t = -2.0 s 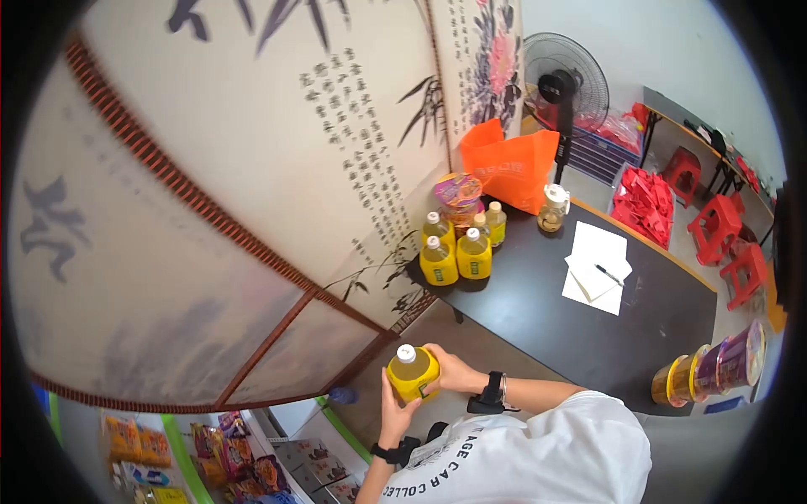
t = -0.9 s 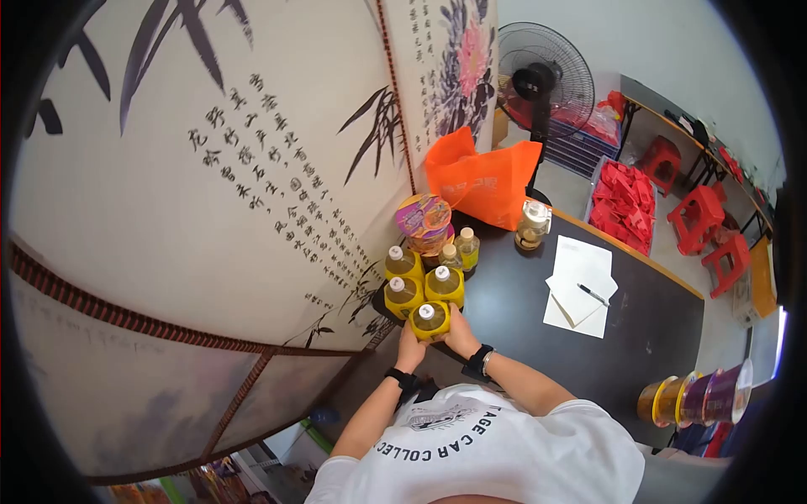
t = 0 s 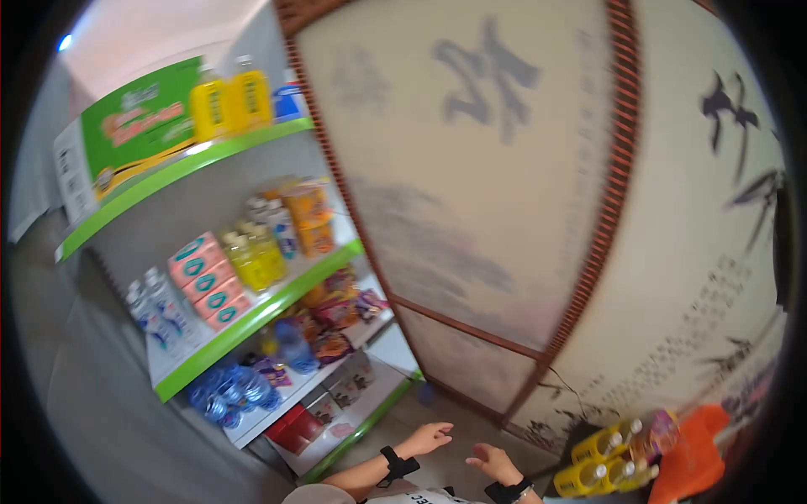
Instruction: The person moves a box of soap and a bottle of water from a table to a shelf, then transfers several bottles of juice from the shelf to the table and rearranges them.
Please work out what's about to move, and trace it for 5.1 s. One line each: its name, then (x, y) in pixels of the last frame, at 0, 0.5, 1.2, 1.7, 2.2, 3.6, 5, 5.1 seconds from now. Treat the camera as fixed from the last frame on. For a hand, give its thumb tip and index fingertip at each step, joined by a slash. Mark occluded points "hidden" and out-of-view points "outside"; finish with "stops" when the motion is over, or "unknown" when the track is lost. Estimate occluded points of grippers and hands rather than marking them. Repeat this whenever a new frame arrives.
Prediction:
large yellow juice bottle: (212, 105) (212, 105) (212, 105) (197, 111) (179, 118) (360, 371) outside outside
left hand: (449, 438)/(450, 424) (295, 365)/(297, 352) (186, 145)/(173, 128) (196, 136)/(196, 125) (175, 148)/(172, 136) (346, 401)/(344, 356) outside/(584, 497) outside/(582, 494)
right hand: (465, 462)/(476, 449) (321, 351)/(323, 336) (229, 125)/(238, 106) (208, 135)/(217, 116) (185, 142)/(191, 124) (353, 398)/(383, 362) outside outside

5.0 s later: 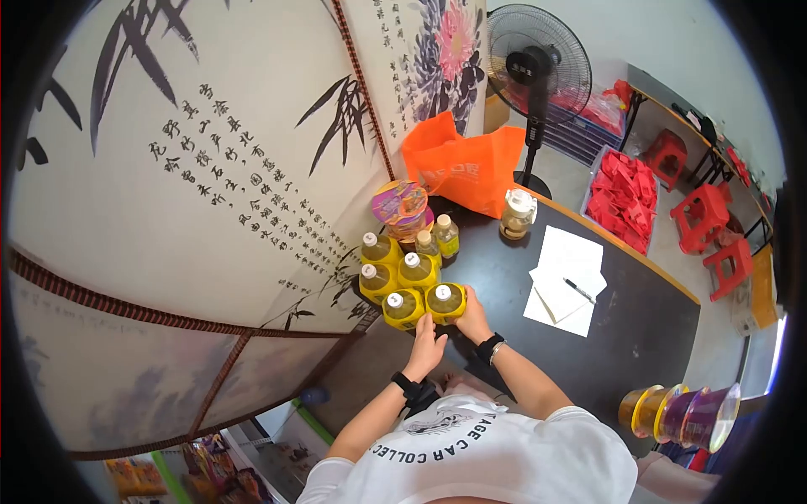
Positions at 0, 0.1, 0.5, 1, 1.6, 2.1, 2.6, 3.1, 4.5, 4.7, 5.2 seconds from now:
large yellow juice bottle: hidden hidden hidden hidden hidden hidden hidden hidden (432, 358) (439, 343) (442, 335)
left hand: (445, 337)/(430, 311) (441, 337)/(427, 312) (402, 369)/(394, 353) (256, 469)/(247, 460) unknown
right hand: (446, 316)/(460, 287) (449, 319)/(464, 288) (431, 382)/(434, 369) (274, 456)/(264, 442) unknown

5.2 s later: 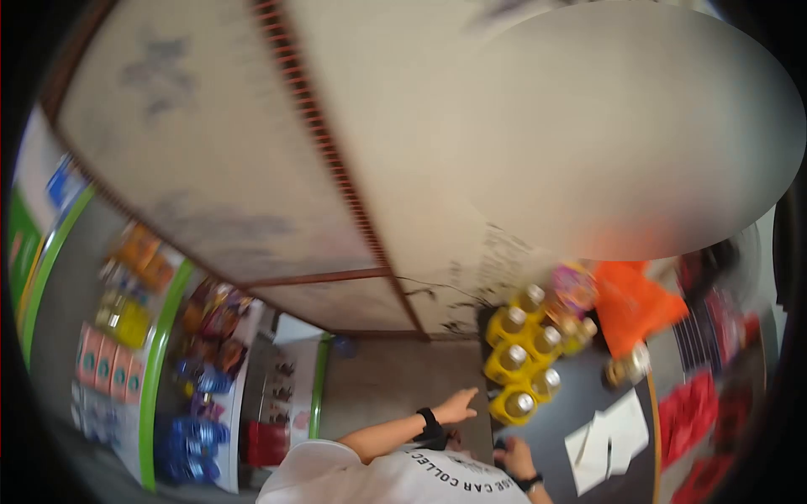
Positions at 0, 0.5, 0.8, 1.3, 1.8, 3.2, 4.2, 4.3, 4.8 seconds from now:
large yellow juice bottle: (514, 404) (514, 404) (514, 404) (514, 404) (514, 404) (485, 413) (123, 341) (99, 325) (35, 207)
left hand: (475, 413)/(477, 390) (357, 422)/(351, 406) (311, 436)/(304, 423) (321, 436)/(317, 420) (401, 415)/(410, 401) (471, 429)/(481, 394) (131, 359)/(97, 338) (106, 342)/(73, 324) unknown
right hand: (493, 456)/(506, 442) (398, 417)/(399, 398) (324, 422)/(321, 404) (343, 425)/(342, 405) (451, 445)/(460, 435) (472, 431)/(494, 408) (138, 342)/(115, 306) (111, 320)/(89, 287) (44, 223)/(41, 182)

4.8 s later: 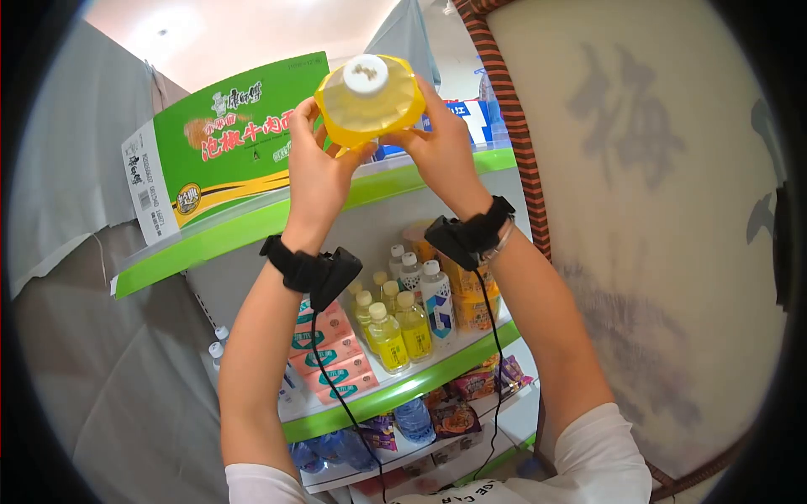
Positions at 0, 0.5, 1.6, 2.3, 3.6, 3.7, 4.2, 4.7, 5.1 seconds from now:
large yellow juice bottle: (369, 100) (386, 102) (398, 113) stops
left hand: (376, 144)/(323, 90) (385, 119)/(359, 100) (397, 266)/(406, 240) outside unknown
right hand: (381, 139)/(410, 75) (400, 107)/(413, 87) (429, 238)/(428, 200) outside unknown

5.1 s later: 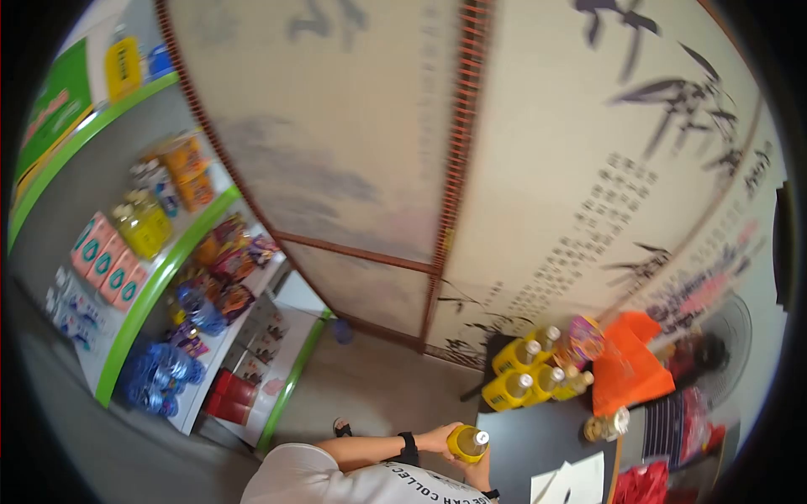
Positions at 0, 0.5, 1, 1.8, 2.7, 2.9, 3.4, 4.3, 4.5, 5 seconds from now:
large yellow juice bottle: (468, 444) (278, 352) (91, 233) (77, 84) (87, 84) stops
left hand: (454, 458)/(471, 427) (302, 376)/(292, 340) (109, 250)/(87, 223) (78, 102)/(61, 97) (80, 114)/(76, 99) (79, 120)/(76, 100) (148, 281)/(149, 270) (337, 378)/(344, 372) (404, 387)/(411, 382) (491, 398)/(500, 372)
right hand: (451, 458)/(478, 437) (295, 377)/(308, 340) (126, 242)/(109, 192) (83, 99)/(94, 66) (100, 108)/(100, 87) (96, 112)/(99, 94) (162, 232)/(155, 218) (388, 387)/(395, 378) (455, 413)/(462, 407) (500, 412)/(522, 403)

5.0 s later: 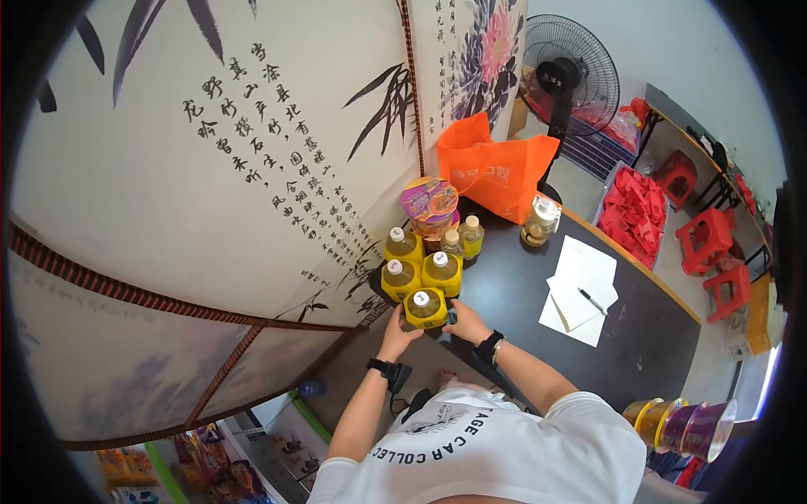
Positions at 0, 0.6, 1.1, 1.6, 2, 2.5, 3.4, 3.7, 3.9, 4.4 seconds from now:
large yellow juice bottle: (425, 307) (452, 329) (424, 353) (274, 481) hidden hidden hidden hidden hidden hidden
left hand: (422, 331)/(404, 304) (453, 353)/(434, 316) (432, 372)/(416, 339) (300, 486)/(272, 474) unknown
right hand: (443, 329)/(451, 300) (464, 349)/(465, 314) (438, 370)/(433, 335) (300, 485)/(268, 464) unknown

